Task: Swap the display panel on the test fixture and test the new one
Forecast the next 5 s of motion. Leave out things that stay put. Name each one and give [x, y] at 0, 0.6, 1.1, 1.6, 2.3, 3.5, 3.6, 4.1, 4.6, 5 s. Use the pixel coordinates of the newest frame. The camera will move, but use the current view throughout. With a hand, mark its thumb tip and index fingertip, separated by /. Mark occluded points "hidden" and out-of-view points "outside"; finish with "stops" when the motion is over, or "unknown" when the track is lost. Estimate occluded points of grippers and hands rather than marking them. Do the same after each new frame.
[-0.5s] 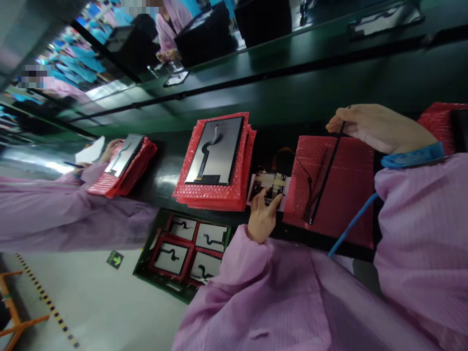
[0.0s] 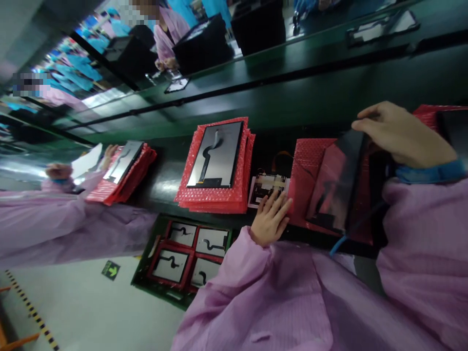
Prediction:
display panel with black ribbon cable: [339, 182] [328, 178] [325, 182] [325, 182] [325, 182] [325, 182] [325, 182] [326, 182] [337, 177] [325, 179]
red bubble wrap sleeve: [331, 189] [331, 189] [331, 189] [331, 189] [331, 189] [331, 189] [331, 189] [328, 187] [339, 182] [326, 184]
orange flex test cable: [281, 158] [281, 158] [281, 158] [288, 170] [290, 177] [279, 156] stops
left hand: [286, 217]/[291, 200] [289, 218]/[295, 198] [294, 224]/[300, 209] [289, 170]/[290, 175] [291, 179]/[290, 185] [279, 178]/[262, 156] [302, 200]/[296, 177] [304, 212]/[307, 200] [306, 209]/[291, 183] [295, 198]/[295, 188]
right hand: [350, 126]/[355, 119] [355, 145]/[360, 127] [312, 160]/[305, 158] [297, 177]/[301, 180] [297, 181]/[296, 183] [340, 147]/[338, 152] [354, 149]/[353, 146] [353, 144]/[355, 149] [367, 135]/[374, 128] [364, 133]/[361, 134]

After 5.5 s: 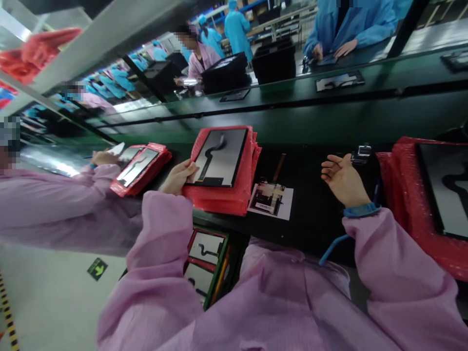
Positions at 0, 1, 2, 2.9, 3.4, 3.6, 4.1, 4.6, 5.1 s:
display panel with black ribbon cable: [448, 188] outside [350, 188] [321, 193] stops
red bubble wrap sleeve: [441, 197] outside [344, 202] [321, 201] stops
left hand: [201, 162]/[193, 168] [333, 245]/[342, 245] [326, 201]/[316, 192] [314, 237]/[297, 194] [298, 212]/[299, 197] [285, 175]/[280, 167] [279, 170]/[274, 155] [284, 159]/[284, 166] [287, 164]/[290, 169]
right hand: [349, 148]/[329, 159] [406, 232]/[428, 223] [379, 227]/[388, 220] [342, 217]/[358, 201] [336, 198]/[334, 190] [319, 176]/[316, 171] [305, 196]/[306, 173] [305, 193]/[302, 175] [312, 171]/[297, 175]

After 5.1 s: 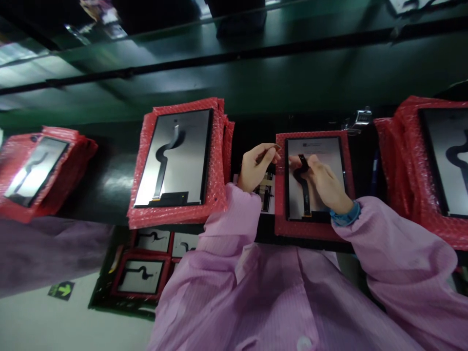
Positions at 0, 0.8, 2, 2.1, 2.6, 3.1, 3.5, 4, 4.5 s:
display panel with black ribbon cable: [316, 178] [316, 178] [316, 178] [316, 178] [316, 178] [316, 178] [316, 178] [316, 179] [274, 188]
orange flex test cable: [271, 151] [280, 167] [281, 168] [281, 168] [270, 162] [268, 163] [268, 163] [268, 163] hidden
left hand: [277, 147]/[280, 153] [284, 171]/[282, 177] [289, 173]/[285, 177] [288, 174]/[285, 178] [265, 164]/[267, 160] [267, 207]/[268, 194] [265, 209]/[268, 194] [294, 215]/[297, 200] [261, 170]/[276, 158]
right hand: [311, 154]/[289, 160] [294, 173]/[292, 180] [292, 176]/[292, 182] [292, 176]/[292, 183] [302, 162]/[291, 165] [314, 155]/[301, 156] [326, 150]/[314, 149] [341, 202]/[347, 188] [310, 221]/[306, 187]

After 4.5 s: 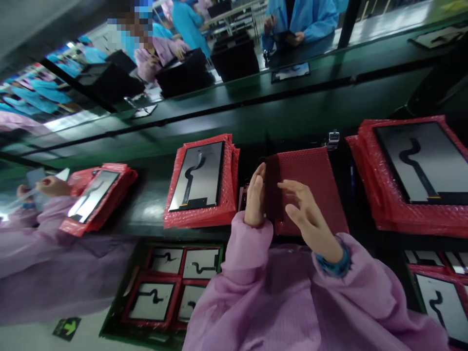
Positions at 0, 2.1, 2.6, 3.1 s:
display panel with black ribbon cable: [268, 190] hidden hidden [278, 180]
right hand: [288, 203]/[286, 184] [266, 209]/[261, 165] [269, 199]/[265, 184] [314, 194]/[307, 167]

